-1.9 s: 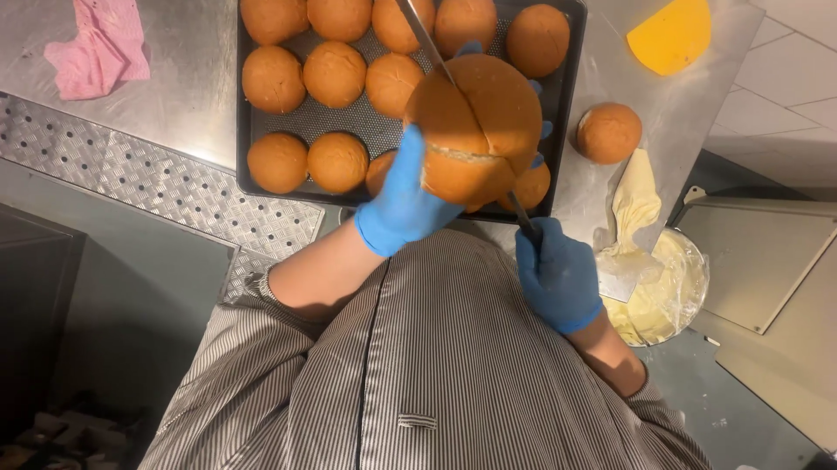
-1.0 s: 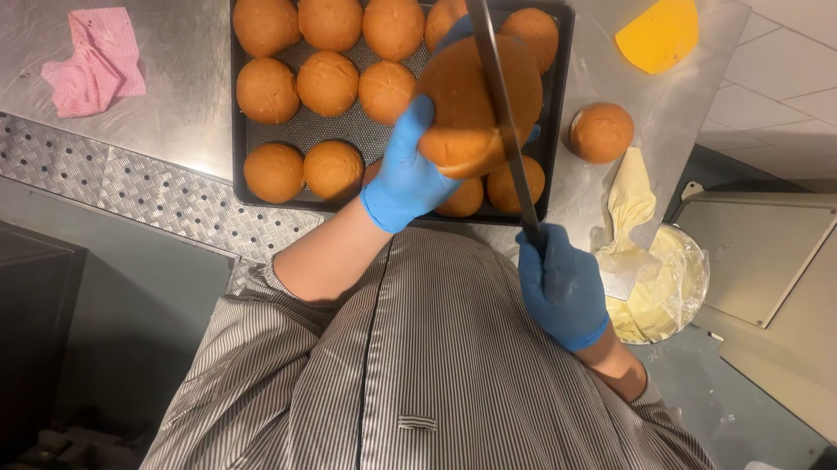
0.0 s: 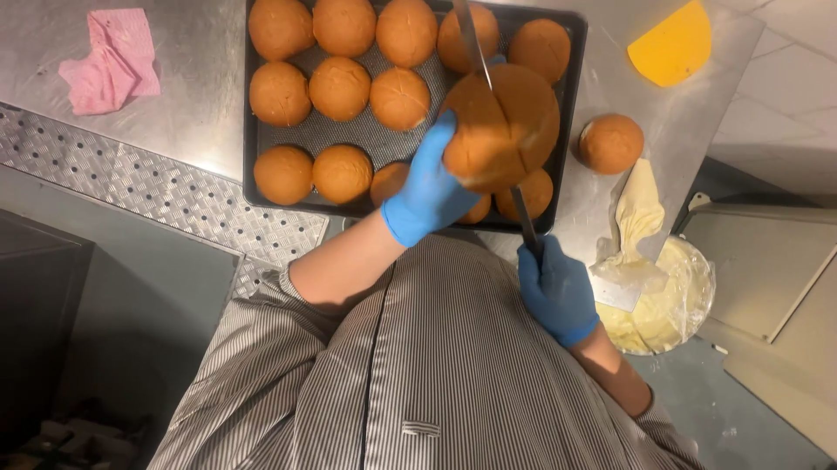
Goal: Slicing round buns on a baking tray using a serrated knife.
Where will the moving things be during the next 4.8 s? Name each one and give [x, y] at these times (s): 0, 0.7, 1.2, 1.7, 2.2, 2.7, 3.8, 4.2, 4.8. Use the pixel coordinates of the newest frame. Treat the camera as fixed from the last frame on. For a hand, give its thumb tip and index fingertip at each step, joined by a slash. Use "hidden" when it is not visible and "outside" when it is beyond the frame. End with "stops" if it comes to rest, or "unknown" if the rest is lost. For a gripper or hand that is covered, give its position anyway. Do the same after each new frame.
long serrated knife with black handle: [500, 124] [685, 128] [673, 165] [643, 107] [487, 138] [500, 134] [513, 141] [491, 146] [497, 138]
round golden bun: [501, 127] [470, 124] [450, 98] stops
round golden bun: [611, 144] [611, 144] [617, 157] [482, 160] [478, 151] [499, 166] [487, 142] [483, 149] [489, 138]
left hand: [446, 114]/[494, 96] [483, 154]/[478, 98] [506, 188]/[510, 136] [428, 178]/[491, 144] [416, 153]/[479, 117] [452, 167]/[499, 145] [430, 124]/[494, 109] [425, 131]/[477, 114] [396, 111]/[468, 101]
right hand: [521, 253]/[526, 248] [621, 157]/[635, 162] [623, 161]/[640, 175] [576, 212]/[560, 211] [525, 252]/[535, 239] [520, 247]/[530, 241] [542, 262]/[548, 259] [532, 268]/[541, 261] [536, 256]/[549, 255]

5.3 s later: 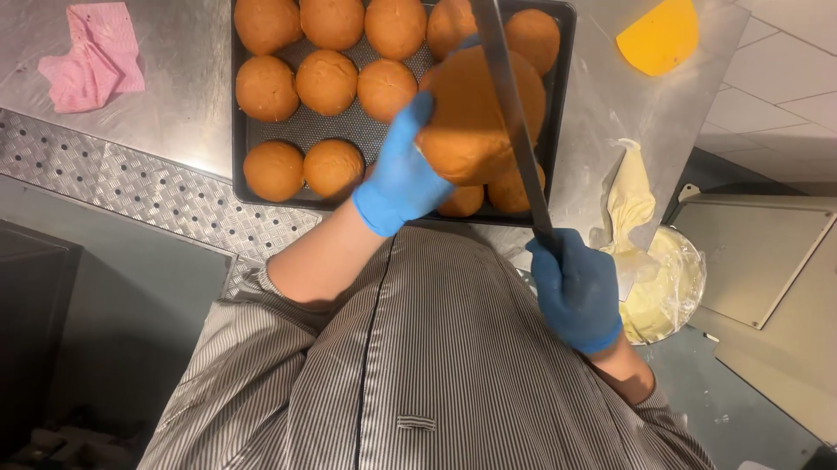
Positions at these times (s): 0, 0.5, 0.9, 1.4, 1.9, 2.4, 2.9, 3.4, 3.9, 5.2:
long serrated knife with black handle: [513, 115] [536, 121] [519, 117] [513, 122] [615, 81] [596, 49] [421, 98] [574, 153] [475, 182] [460, 191]
round golden bun: [480, 115] [520, 117] [521, 115] [506, 113] [503, 106] [624, 137] stops
round golden bun: [273, 171] [273, 171] [273, 171] [273, 171] [273, 171] [317, 149] [344, 151] [484, 207] [472, 208] [487, 220]
left hand: [421, 93]/[484, 62] [458, 95]/[514, 102] [460, 96]/[515, 93] [466, 95]/[469, 81] [485, 85]/[471, 65] [350, 199]/[333, 133] [359, 189]/[318, 139] [453, 278]/[436, 138] [381, 163]/[453, 146] [374, 162]/[470, 160]
right hand: [542, 248]/[539, 239] [531, 250]/[535, 246] [525, 242]/[532, 241] [533, 227]/[523, 237] [576, 183]/[571, 190] [555, 118]/[558, 118] [434, 161]/[441, 162] [498, 198]/[507, 204] [496, 300]/[502, 288] [519, 303]/[530, 299]

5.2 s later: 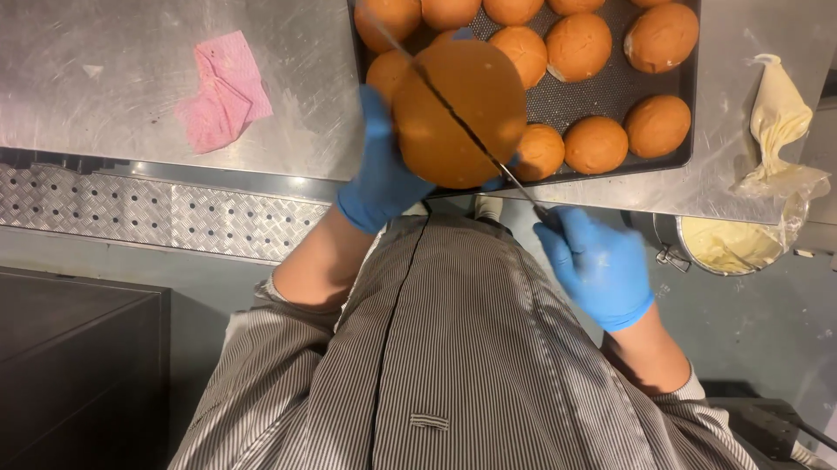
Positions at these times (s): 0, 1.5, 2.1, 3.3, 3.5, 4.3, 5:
long serrated knife with black handle: [458, 117] [367, 99] [422, 149] [452, 73] [458, 76] [425, 105] [506, 71]
round golden bun: [459, 114] [365, 122] [334, 139] [425, 62] [444, 72] [400, 78] [385, 116]
round golden bun: [324, 140] [324, 140] [324, 140] [324, 140] [324, 140] [324, 140] [481, 139]
left hand: [352, 94]/[456, 74] [320, 127]/[381, 85] [308, 126]/[354, 97] [371, 63]/[437, 46] [382, 79]/[444, 63] [380, 89]/[371, 63] [481, 175]/[470, 108]
right hand: [542, 227]/[554, 221] [476, 201]/[491, 202] [505, 207]/[505, 186] [498, 204]/[507, 197] [503, 226]/[509, 215] [502, 210]/[503, 205] [502, 137]/[502, 142]

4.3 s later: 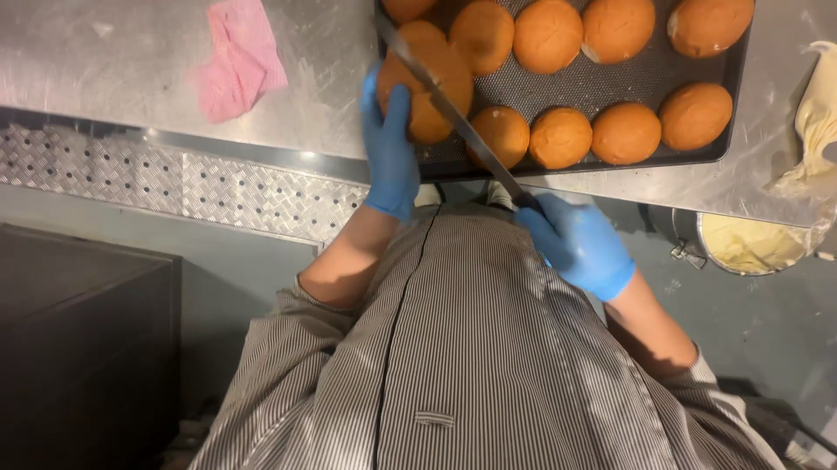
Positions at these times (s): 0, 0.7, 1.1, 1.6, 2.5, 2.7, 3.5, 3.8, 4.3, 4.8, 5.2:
long serrated knife with black handle: [447, 110] [528, 70] [562, 60] [491, 100] [476, 96] [480, 103] [517, 93] [532, 97] [514, 88] [482, 88] [488, 129]
round golden bun: [425, 84] [409, 127] stops
round golden bun: [498, 137] [499, 140] [462, 104] [478, 106] [489, 121] [488, 130] [490, 103] [501, 98] [512, 120] [485, 96] [459, 113]
left hand: [400, 90]/[391, 61] [497, 178]/[490, 109] [427, 115]/[456, 60] [420, 121]/[469, 81] [434, 157]/[480, 127] [413, 159]/[463, 122] [416, 97]/[479, 69] [428, 91]/[496, 74] [424, 100]/[481, 79] [408, 93]/[482, 82] [385, 86]/[460, 58]
right hand: [522, 224]/[523, 218] [520, 140]/[520, 145] [550, 169]/[532, 164] [533, 220]/[538, 216] [521, 215]/[531, 211] [538, 231]/[529, 241] [543, 229]/[549, 222] [554, 224]/[554, 217] [537, 215]/[549, 213] [531, 219]/[538, 210] [571, 250]/[586, 249]

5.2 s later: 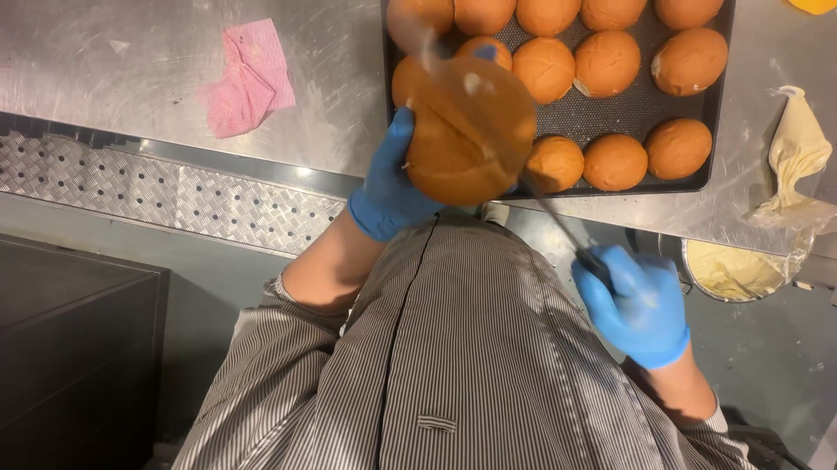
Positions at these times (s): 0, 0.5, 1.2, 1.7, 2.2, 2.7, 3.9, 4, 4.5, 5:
long serrated knife with black handle: [497, 146] [503, 118] [524, 108] [526, 110] [618, 155] [680, 148] [556, 129] [539, 130] [519, 138] [526, 135]
round golden bun: [471, 131] [485, 108] [526, 132] [527, 110] [499, 133] [407, 154] stops
round golden bun: [555, 163] [555, 163] [555, 163] [555, 163] [555, 163] [517, 157] [548, 166] [541, 164] [525, 168] [541, 173]
left hand: [402, 104]/[472, 80] [423, 101]/[476, 79] [469, 119]/[515, 102] [504, 138]/[505, 101] [479, 120]/[467, 94] [496, 192]/[513, 132] [456, 155]/[525, 127] [455, 155]/[518, 129] [483, 163]/[514, 141] [481, 166]/[534, 143]
right hand: [578, 264]/[593, 263] [532, 246]/[541, 241] [533, 231]/[547, 232] [547, 232]/[558, 231] [626, 256]/[623, 262] [652, 243]/[646, 247] [581, 249]/[577, 237] [569, 248]/[573, 237] [553, 260]/[561, 254] [552, 245]/[559, 240]

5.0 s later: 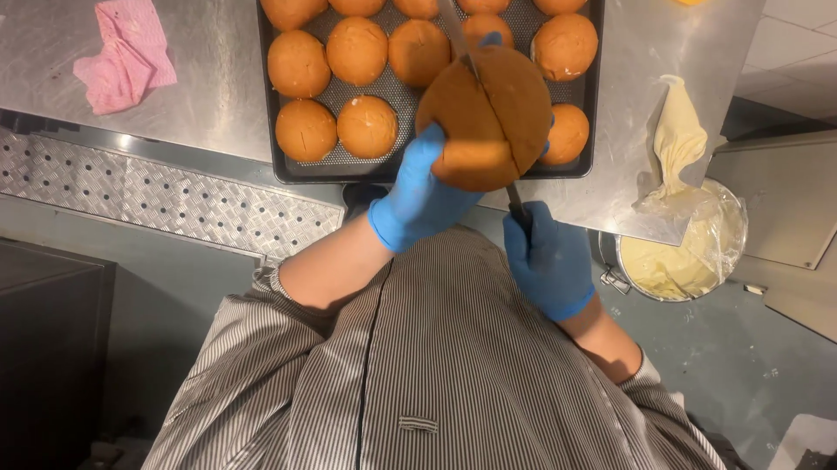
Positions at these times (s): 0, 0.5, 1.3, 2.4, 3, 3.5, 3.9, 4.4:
long serrated knife with black handle: [487, 104] [481, 115] [486, 109] [531, 111] [491, 118] [497, 100] [468, 107] [557, 124]
round golden bun: [485, 117] [453, 106] [474, 111] [447, 109] [469, 100] [492, 108] [460, 85] [429, 140]
left hand: [437, 133]/[494, 112] [395, 88]/[459, 78] [420, 100]/[471, 80] [371, 81]/[459, 64] [419, 84]/[477, 71] [440, 99]/[498, 83] [424, 96]/[422, 51] [409, 131]/[404, 118]
right hand: [512, 222]/[519, 217] [534, 237]/[545, 233] [523, 247]/[531, 238] [551, 248]/[544, 232] [517, 255]/[521, 245] [512, 230]/[518, 224] [517, 222]/[531, 224] [570, 250]/[563, 244]

